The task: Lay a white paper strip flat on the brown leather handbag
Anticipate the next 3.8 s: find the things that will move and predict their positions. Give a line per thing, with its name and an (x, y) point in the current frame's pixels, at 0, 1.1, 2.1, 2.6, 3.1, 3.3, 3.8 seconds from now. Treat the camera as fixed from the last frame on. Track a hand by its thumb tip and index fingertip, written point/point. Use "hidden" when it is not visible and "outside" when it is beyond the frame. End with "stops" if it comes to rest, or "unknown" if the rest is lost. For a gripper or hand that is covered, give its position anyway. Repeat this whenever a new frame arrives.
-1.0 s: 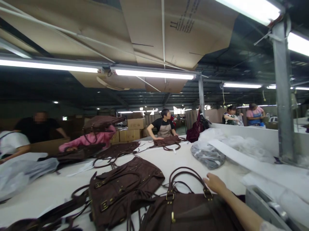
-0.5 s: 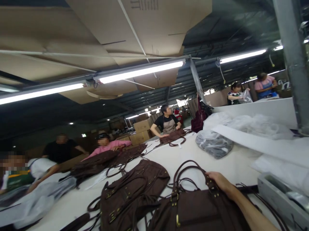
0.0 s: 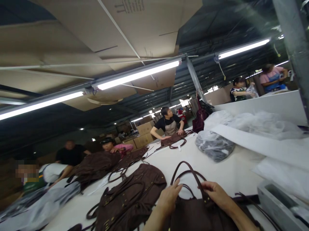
brown leather handbag: (198, 216) (198, 221) (198, 219) (200, 220) (200, 219) (196, 216) (184, 212)
left hand: (172, 203)/(184, 185) (184, 195)/(195, 186) (193, 181)/(196, 175) (181, 185)/(181, 181) (175, 177)/(176, 176) (169, 174)/(170, 167) (160, 174)/(161, 165)
right hand: (200, 191)/(197, 189) (202, 187)/(198, 184) (212, 174)/(212, 169) (220, 177)/(222, 161) (206, 186)/(206, 175) (207, 183)/(208, 167) (195, 167)/(197, 154)

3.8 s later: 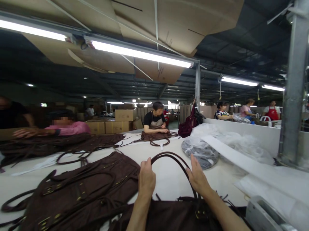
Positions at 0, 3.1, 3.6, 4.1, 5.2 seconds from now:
brown leather handbag: (171, 218) hidden hidden (165, 209) (167, 217)
small white wrapping strip: hidden hidden (276, 163) (174, 184) (166, 162)
right hand: (189, 170)/(193, 156) (305, 196)/(297, 198) (282, 145)/(280, 150) (185, 220)/(178, 213) (166, 162)/(171, 163)

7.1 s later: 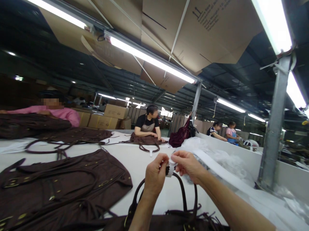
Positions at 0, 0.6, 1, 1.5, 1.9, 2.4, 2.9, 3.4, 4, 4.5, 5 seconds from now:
brown leather handbag: (167, 224) outside outside outside outside outside outside outside outside outside outside
wide white paper strip: hidden hidden hidden hidden (160, 197) outside hidden hidden hidden hidden hidden
small white wrapping strip: (171, 166) (172, 156) (170, 153) (162, 177) stops
left hand: (167, 162)/(168, 163) (168, 162)/(170, 159) (159, 167)/(162, 154) (154, 191)/(151, 196) (147, 188)/(146, 194) unknown
right hand: (171, 157)/(172, 160) (174, 140)/(175, 144) (176, 149)/(176, 148) (165, 182)/(165, 185) (164, 187)/(165, 186) outside unknown

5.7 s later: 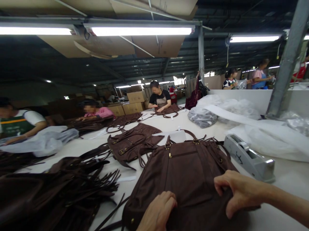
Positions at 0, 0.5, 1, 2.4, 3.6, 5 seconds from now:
brown leather handbag: (186, 183) (185, 181) (186, 182) (187, 169) (189, 170) (190, 168)
left hand: outside/(177, 211) outside/(186, 210) unknown
right hand: (227, 218)/(224, 198) outside/(227, 209) outside/(227, 215) (204, 170)/(209, 171) (191, 172)/(196, 173) (198, 183)/(194, 174)

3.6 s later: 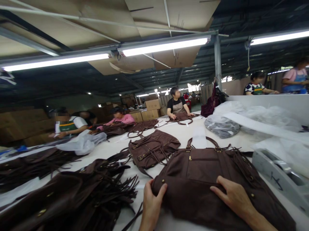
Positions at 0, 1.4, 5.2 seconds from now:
brown leather handbag: (208, 183) (211, 180) (208, 169)
left hand: (163, 182)/(154, 179) (201, 219)/(208, 209) unknown
right hand: (213, 188)/(219, 189) (222, 202)/(216, 189) (285, 209)/(266, 181)

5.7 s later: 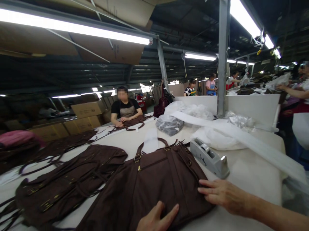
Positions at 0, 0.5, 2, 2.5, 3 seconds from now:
brown leather handbag: (154, 189) (152, 196) (156, 209) (159, 208) (156, 201)
right hand: (213, 199)/(207, 203) (209, 216)/(208, 209) outside outside outside

